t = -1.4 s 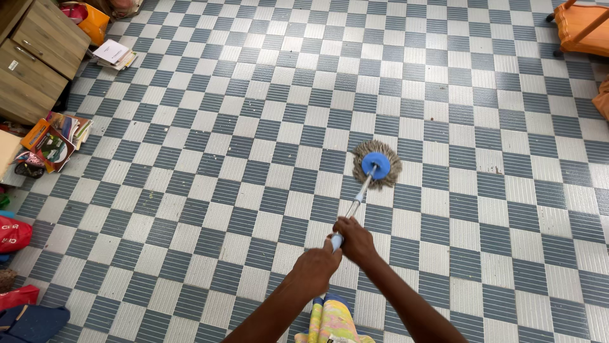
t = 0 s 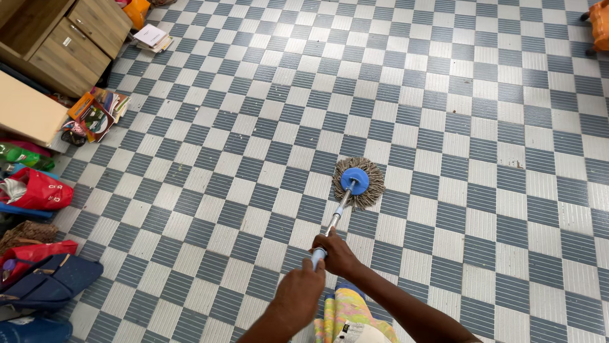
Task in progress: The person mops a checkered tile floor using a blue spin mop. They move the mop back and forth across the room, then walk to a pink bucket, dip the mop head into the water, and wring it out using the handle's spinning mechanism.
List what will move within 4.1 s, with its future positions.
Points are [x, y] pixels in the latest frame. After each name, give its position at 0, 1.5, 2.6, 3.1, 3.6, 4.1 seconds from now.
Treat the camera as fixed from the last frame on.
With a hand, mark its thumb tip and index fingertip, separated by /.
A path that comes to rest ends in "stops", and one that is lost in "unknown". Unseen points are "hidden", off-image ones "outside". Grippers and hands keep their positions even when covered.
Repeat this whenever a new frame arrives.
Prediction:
blue spin mop: [354, 183] [349, 149] [332, 132] [318, 161] [312, 126] [302, 163]
left hand: [308, 291]/[317, 258] [351, 254]/[348, 227] [331, 247]/[330, 218] [313, 296]/[311, 259] [323, 237]/[314, 208] [294, 292]/[284, 257]
right hand: [312, 252]/[316, 250] [336, 219]/[339, 220] [321, 212]/[324, 209] [302, 253]/[304, 247] [312, 206]/[312, 203] [289, 250]/[288, 245]

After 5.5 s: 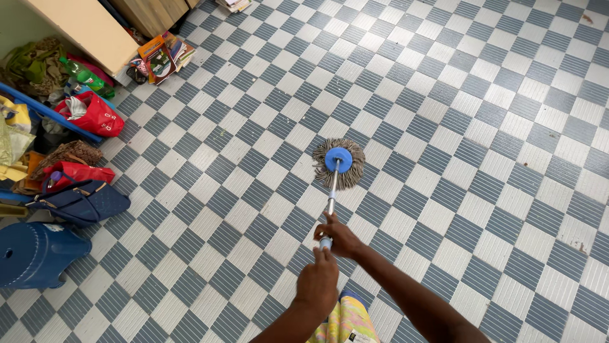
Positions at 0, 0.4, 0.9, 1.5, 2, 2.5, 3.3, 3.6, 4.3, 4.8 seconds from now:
blue spin mop: [338, 161] [340, 142] [327, 179] [329, 147] [311, 182] [317, 147] [300, 160] [306, 143] [309, 168] [322, 166]
left hand: [325, 283]/[322, 248] [336, 255]/[333, 227] [313, 316]/[313, 274] [327, 254]/[323, 227] [289, 313]/[286, 274] [325, 252]/[317, 224] [302, 270]/[293, 245] [308, 247]/[303, 219] [272, 266]/[277, 248] [291, 273]/[297, 251]
right hand: [322, 244]/[318, 239] [327, 223]/[327, 216] [309, 268]/[304, 260] [320, 223]/[316, 218] [286, 267]/[285, 260] [309, 213]/[309, 216] [297, 242]/[293, 237] [303, 209]/[300, 208] [282, 239]/[283, 232] [298, 240]/[305, 234]

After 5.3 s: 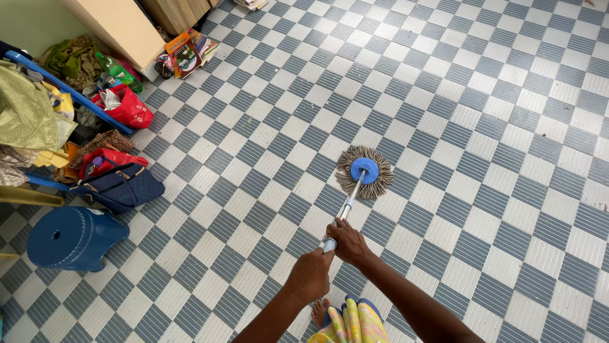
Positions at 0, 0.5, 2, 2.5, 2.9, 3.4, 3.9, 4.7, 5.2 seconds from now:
blue spin mop: [364, 172] [377, 157] [417, 194] [437, 169] [440, 206] [470, 176] [461, 212] [490, 193] [489, 219]
left hand: [323, 274]/[330, 251] [344, 261]/[351, 242] [346, 295]/[361, 279] [384, 273]/[396, 263] [359, 296]/[374, 287] [399, 267]/[409, 259] [369, 287]/[384, 281] [402, 282]/[416, 273] [398, 300]/[410, 290]
right hand: [332, 243]/[331, 236] [347, 230]/[352, 225] [358, 263]/[362, 257] [388, 240]/[390, 237] [373, 268]/[376, 257] [408, 238]/[409, 230] [384, 260]/[390, 252] [413, 247]/[419, 245] [411, 265]/[414, 259]

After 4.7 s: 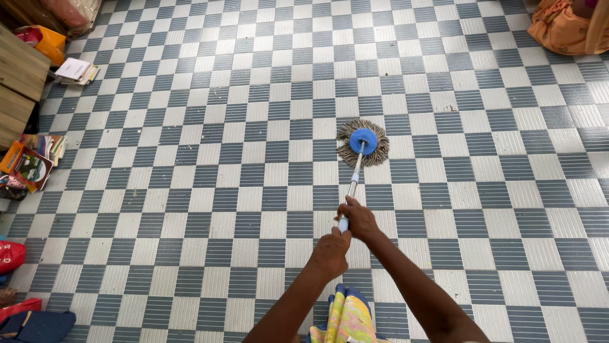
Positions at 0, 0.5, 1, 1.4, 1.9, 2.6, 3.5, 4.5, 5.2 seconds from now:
blue spin mop: [363, 144] [370, 165] [378, 139] [361, 179] [367, 152] [345, 190] [342, 183] [327, 170] [314, 147]
left hand: [338, 255]/[344, 241] [338, 274]/[343, 259] [345, 255]/[352, 236] [318, 301]/[322, 269] [356, 269]/[354, 242] [329, 326]/[328, 289] [314, 296]/[315, 270] [322, 310]/[318, 274] [321, 259]/[316, 235]
right hand: [338, 219]/[341, 214] [341, 235]/[341, 229] [349, 221]/[348, 215] [324, 256]/[323, 248] [350, 231]/[343, 223] [321, 272]/[315, 270] [312, 254]/[309, 253] [315, 259]/[306, 251] [312, 225]/[305, 216]

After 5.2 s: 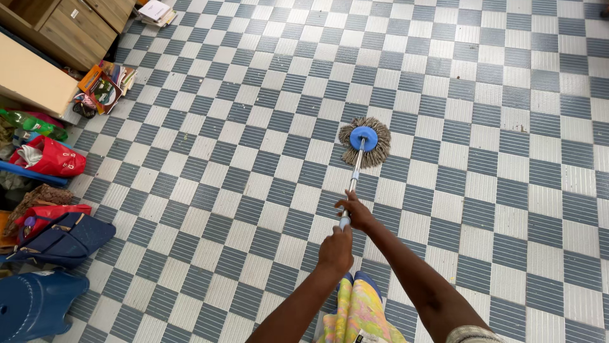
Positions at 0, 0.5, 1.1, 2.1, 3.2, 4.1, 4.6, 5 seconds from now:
blue spin mop: [364, 140] [359, 177] [359, 179] [370, 193] [448, 278] outside outside outside
left hand: [344, 252]/[344, 228] [302, 282]/[315, 258] [331, 168]/[326, 169] [425, 132]/[401, 134] outside/[586, 266] outside unknown
right hand: [341, 217]/[336, 207] [312, 246]/[317, 236] [322, 179]/[324, 171] [364, 151]/[369, 150] [481, 221]/[491, 223] outside outside outside

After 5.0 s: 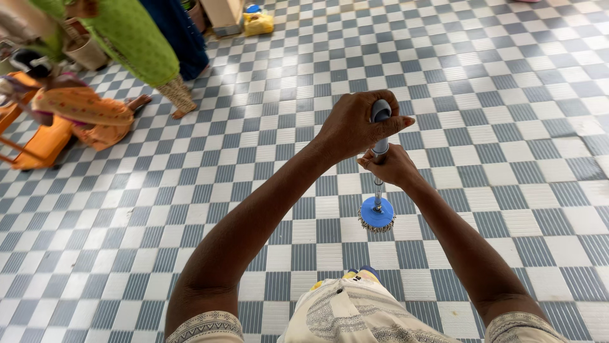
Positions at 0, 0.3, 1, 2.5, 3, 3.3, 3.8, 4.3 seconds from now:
blue spin mop: [377, 209] [409, 207] [463, 160] [551, 41] [584, 5] outside outside outside
left hand: [409, 125]/[391, 124] [448, 131]/[431, 128] [541, 92]/[521, 91] outside outside outside outside outside
right hand: [360, 162]/[366, 165] [394, 161]/[402, 169] [462, 134]/[468, 133] [545, 25]/[548, 31] outside/[584, 3] outside outside outside

